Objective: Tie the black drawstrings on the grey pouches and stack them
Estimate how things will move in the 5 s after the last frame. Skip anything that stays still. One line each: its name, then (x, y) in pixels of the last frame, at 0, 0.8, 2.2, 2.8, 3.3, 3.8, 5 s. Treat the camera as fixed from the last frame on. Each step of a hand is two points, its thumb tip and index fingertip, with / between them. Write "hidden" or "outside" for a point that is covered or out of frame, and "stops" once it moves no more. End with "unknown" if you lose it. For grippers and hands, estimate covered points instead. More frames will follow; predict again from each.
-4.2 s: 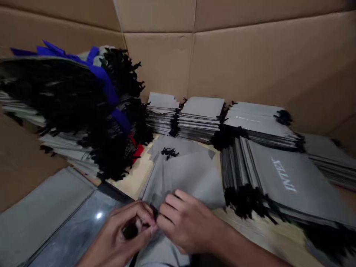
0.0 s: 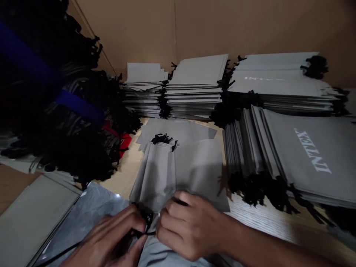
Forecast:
grey pouch with black drawstring: (177, 184) (170, 180) (177, 190) stops
left hand: (137, 238)/(141, 233) (141, 211)/(140, 206) (146, 236)/(150, 214) (145, 231)/(150, 219) (148, 248)/(147, 234) (145, 240)/(146, 232) (147, 242)/(146, 237)
right hand: (157, 232)/(164, 230) (154, 206)/(150, 200) (154, 248)/(148, 245) (158, 247)/(147, 245) (156, 250)/(148, 245) (155, 247)/(149, 244) (157, 247)/(151, 246)

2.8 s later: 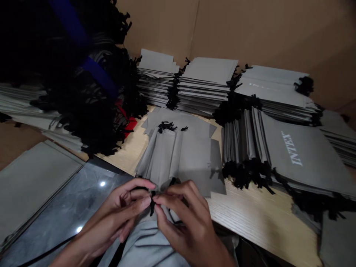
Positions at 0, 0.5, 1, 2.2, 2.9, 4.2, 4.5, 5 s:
left hand: (152, 194)/(152, 190) (153, 207)/(151, 200) (151, 201)/(149, 198) (151, 205)/(148, 203) (142, 205)/(149, 217) (144, 209)/(149, 219) (150, 211)/(151, 217) (141, 211)/(146, 210)
right hand: (162, 206)/(156, 201) (160, 210)/(156, 203) (160, 207)/(157, 201) (162, 206)/(158, 203) (163, 214)/(161, 214) (165, 216)/(159, 212) (165, 219)/(163, 213) (162, 217)/(162, 208)

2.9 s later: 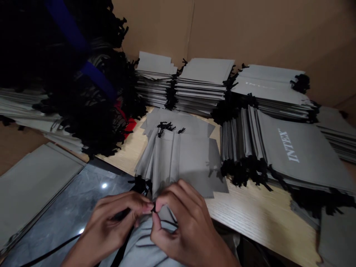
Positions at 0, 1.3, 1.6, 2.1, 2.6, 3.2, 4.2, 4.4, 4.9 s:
left hand: (141, 204)/(148, 215) (143, 208)/(148, 217) (149, 209)/(150, 215) (140, 209)/(145, 208) (138, 213)/(146, 207) (145, 209)/(152, 206) (139, 210)/(148, 208) (138, 214)/(148, 206) (140, 210)/(152, 204)
right hand: (162, 212)/(159, 211) (163, 214)/(157, 210) (163, 217)/(162, 211) (161, 215)/(160, 206) (161, 215)/(160, 205) (158, 215)/(157, 209) (161, 221)/(157, 213) (161, 218)/(158, 212) (153, 216)/(155, 211)

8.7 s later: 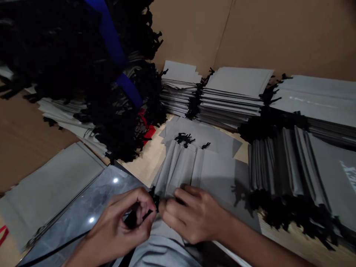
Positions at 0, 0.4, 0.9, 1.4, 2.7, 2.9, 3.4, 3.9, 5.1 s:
left hand: (149, 212)/(149, 213) (144, 210)/(146, 213) (147, 212)/(150, 211) (152, 212)/(154, 201) (148, 209)/(151, 197) (146, 211)/(147, 204) (152, 206)/(140, 226) (149, 196)/(135, 221) (155, 211)/(143, 226)
right hand: (166, 213)/(165, 212) (168, 207)/(166, 208) (170, 207)/(168, 208) (167, 206)/(168, 205) (168, 205)/(169, 207) (168, 204)/(169, 206) (165, 204)/(172, 210) (163, 209)/(175, 215) (162, 222)/(173, 225)

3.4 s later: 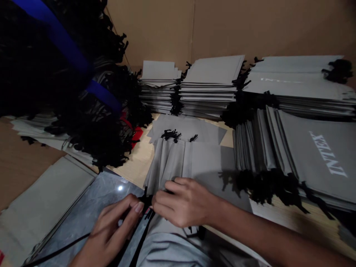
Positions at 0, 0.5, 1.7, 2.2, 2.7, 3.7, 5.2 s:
grey pouch with black drawstring: (186, 178) (186, 178) (184, 181) (184, 176) (187, 171) (186, 174) (187, 178)
left hand: (141, 206)/(133, 226) (137, 197)/(128, 223) (145, 210)/(136, 226) (140, 193)/(143, 196) (167, 217)/(164, 214) (158, 212)/(166, 209) (157, 225)/(164, 219)
right hand: (154, 202)/(162, 206) (152, 207)/(165, 210) (152, 219)/(164, 220) (157, 190)/(163, 185) (164, 182)/(162, 179) (165, 217)/(162, 214) (175, 224)/(170, 219)

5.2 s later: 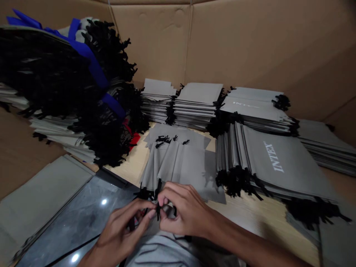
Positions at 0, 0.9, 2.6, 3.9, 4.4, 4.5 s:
left hand: (150, 214)/(156, 208) (150, 215)/(153, 218) (155, 208)/(155, 214) (151, 210)/(156, 211) unknown
right hand: (165, 213)/(162, 207) (166, 213)/(164, 206) (172, 209)/(167, 204) (175, 214)/(172, 208) (172, 216)/(169, 210) (172, 215)/(167, 210)

